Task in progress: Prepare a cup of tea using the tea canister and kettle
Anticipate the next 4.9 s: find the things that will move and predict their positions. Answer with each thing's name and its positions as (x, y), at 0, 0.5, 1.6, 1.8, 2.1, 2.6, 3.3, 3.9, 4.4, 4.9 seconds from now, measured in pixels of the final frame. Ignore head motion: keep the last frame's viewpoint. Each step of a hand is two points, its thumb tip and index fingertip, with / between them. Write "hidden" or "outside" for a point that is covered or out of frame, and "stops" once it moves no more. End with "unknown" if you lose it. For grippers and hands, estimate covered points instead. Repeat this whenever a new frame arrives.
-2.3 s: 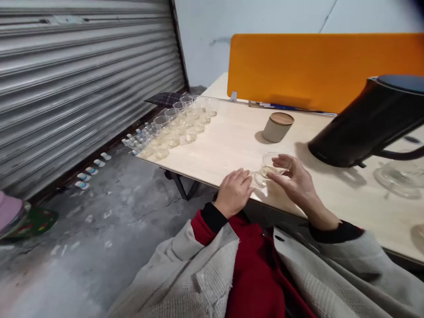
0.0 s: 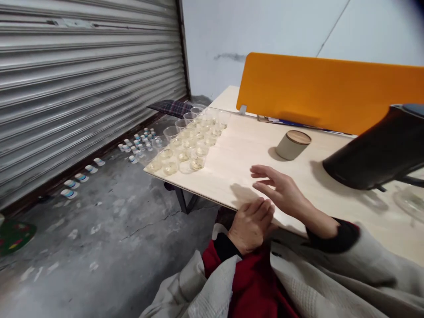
clear plastic cup: hidden hidden outside outside outside (300, 174) (296, 174) (299, 172) stops
grey-green tea canister: (292, 147) (292, 147) (292, 147) (292, 147) (292, 147) (292, 147) (292, 147) (292, 147) (289, 145) (358, 152)
round wooden lid: (299, 137) (299, 137) (299, 137) (299, 137) (299, 137) (299, 137) (299, 137) (299, 137) (296, 135) (389, 143)
left hand: (277, 226)/(275, 208) (307, 210)/(294, 209) (310, 209)/(302, 204) (310, 209)/(302, 204) (306, 207)/(301, 204) (278, 193)/(275, 191) (278, 193)/(275, 193) (278, 194)/(276, 194) (279, 194)/(277, 193) (282, 193)/(280, 189)
right hand: (254, 182)/(251, 169) outside outside outside outside (308, 176)/(302, 179) (303, 179)/(298, 172) (289, 139)/(299, 126) (286, 140)/(297, 127) (360, 151)/(388, 122)

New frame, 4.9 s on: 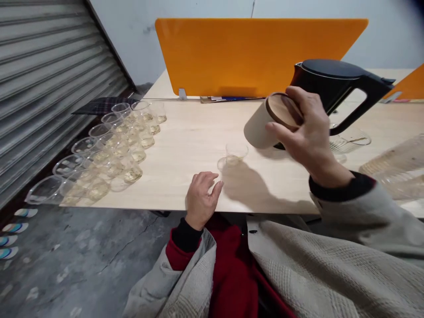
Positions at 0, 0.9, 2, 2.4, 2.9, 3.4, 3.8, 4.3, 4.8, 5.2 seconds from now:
grey-green tea canister: (266, 125) (239, 181) (241, 183) (239, 183) (240, 182) (239, 182) (242, 183) stops
round wooden lid: (284, 111) (247, 177) (279, 168) stops
long gold spoon: (349, 142) (349, 142) (349, 142) (349, 142) (343, 143) (392, 136) (347, 140) (268, 139) (267, 174) (258, 179)
left hand: (221, 181)/(220, 177) (251, 197)/(234, 165) (249, 198)/(232, 167) (247, 196)/(232, 167) (247, 196)/(230, 166) (246, 197)/(230, 166) (247, 199)/(234, 168) (252, 201)/(235, 168) stops
right hand: (266, 124)/(280, 90) (234, 189)/(238, 157) (269, 170)/(277, 154) (290, 165)/(304, 151) (349, 133)/(349, 132) outside/(417, 143) (401, 168)/(396, 153) (302, 143)/(290, 140) (291, 177)/(285, 181) (267, 184)/(260, 187)

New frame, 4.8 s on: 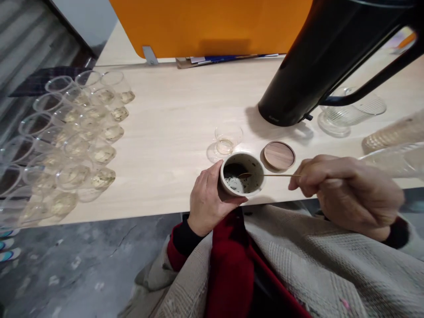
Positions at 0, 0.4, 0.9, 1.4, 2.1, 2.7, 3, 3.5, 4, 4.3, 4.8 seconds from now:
round wooden lid: (279, 155) (279, 155) (279, 155) (279, 155) (279, 155) (279, 155) (279, 155) (279, 155) (279, 155) (277, 155) (289, 166)
long gold spoon: (268, 175) (258, 180) (253, 184) (270, 162) (250, 133) (303, 117) outside (363, 110) (368, 113) stops
left hand: (249, 200)/(226, 162) (249, 199)/(226, 161) (249, 199)/(225, 161) (249, 200)/(225, 162) (245, 196)/(225, 163) (243, 193)/(224, 162) (243, 193)/(222, 161) (244, 193)/(222, 160) (245, 194)/(223, 161) (245, 193)/(224, 161) (251, 201)/(229, 167)
right hand: (303, 182)/(294, 187) (269, 189)/(261, 196) (269, 190)/(261, 200) (308, 134)/(303, 146) (274, 133)/(262, 138) (365, 110)/(351, 118) outside (393, 102)/(379, 108) (384, 112)/(400, 101) (271, 161)/(277, 137) (271, 183)/(273, 138)

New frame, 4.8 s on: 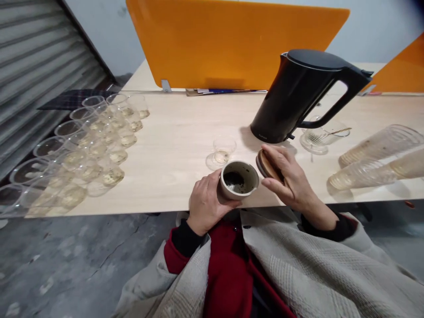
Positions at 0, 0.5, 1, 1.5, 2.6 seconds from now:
grey-green tea canister: (238, 181) (231, 182) (230, 185) (261, 163) (219, 123)
round wooden lid: (270, 166) (234, 178) (234, 182) (279, 159) (220, 111)
left hand: (243, 202)/(224, 171) (243, 201)/(224, 169) (245, 204)/(223, 171) (239, 207)/(224, 173) (235, 201)/(227, 179)
right hand: (258, 181)/(258, 146) (226, 202)/(222, 160) (221, 206)/(221, 161) (257, 171)/(263, 129) (213, 123)/(211, 100)

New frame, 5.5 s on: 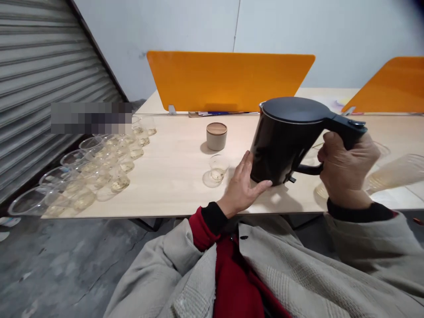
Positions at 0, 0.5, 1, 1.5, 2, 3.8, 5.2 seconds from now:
black electric kettle: (284, 143) (284, 154) (278, 164) (270, 164) (269, 164) (266, 164) (269, 126)
left hand: (273, 182)/(255, 152) (276, 180)/(263, 160) (278, 195)/(258, 176) (275, 193)/(257, 176) (273, 192)/(256, 176) (271, 191)/(256, 176) (256, 201)/(254, 182)
right hand: (322, 133)/(332, 136) (322, 131)/(338, 135) (310, 135)/(318, 128) (293, 131)/(299, 123) (287, 132)/(293, 126) (284, 131)/(292, 126) (304, 108)/(314, 111)

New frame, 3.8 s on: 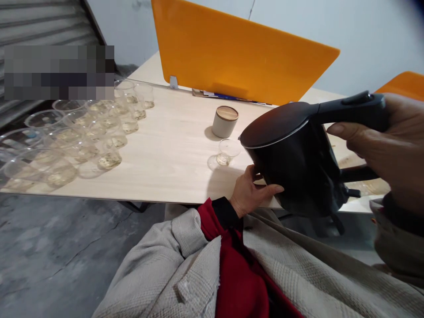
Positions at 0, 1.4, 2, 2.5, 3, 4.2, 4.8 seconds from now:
clear plastic cup: (227, 153) (227, 153) (227, 153) (227, 153) (226, 153) (222, 162) (225, 171)
black electric kettle: (293, 159) (293, 118) (286, 110) (288, 109) (285, 109) (292, 110) (292, 110)
left hand: (286, 188)/(266, 169) (271, 196)/(267, 176) (216, 156)/(211, 149) (227, 161)/(214, 136) (231, 162)/(222, 135) (227, 170)/(221, 150) (230, 180)/(223, 158)
right hand: (324, 124)/(330, 121) (333, 104)/(339, 110) (325, 101)/(326, 107) (326, 98)/(322, 104) (322, 91)/(320, 101) (312, 106)/(337, 98) (238, 172)/(232, 162)

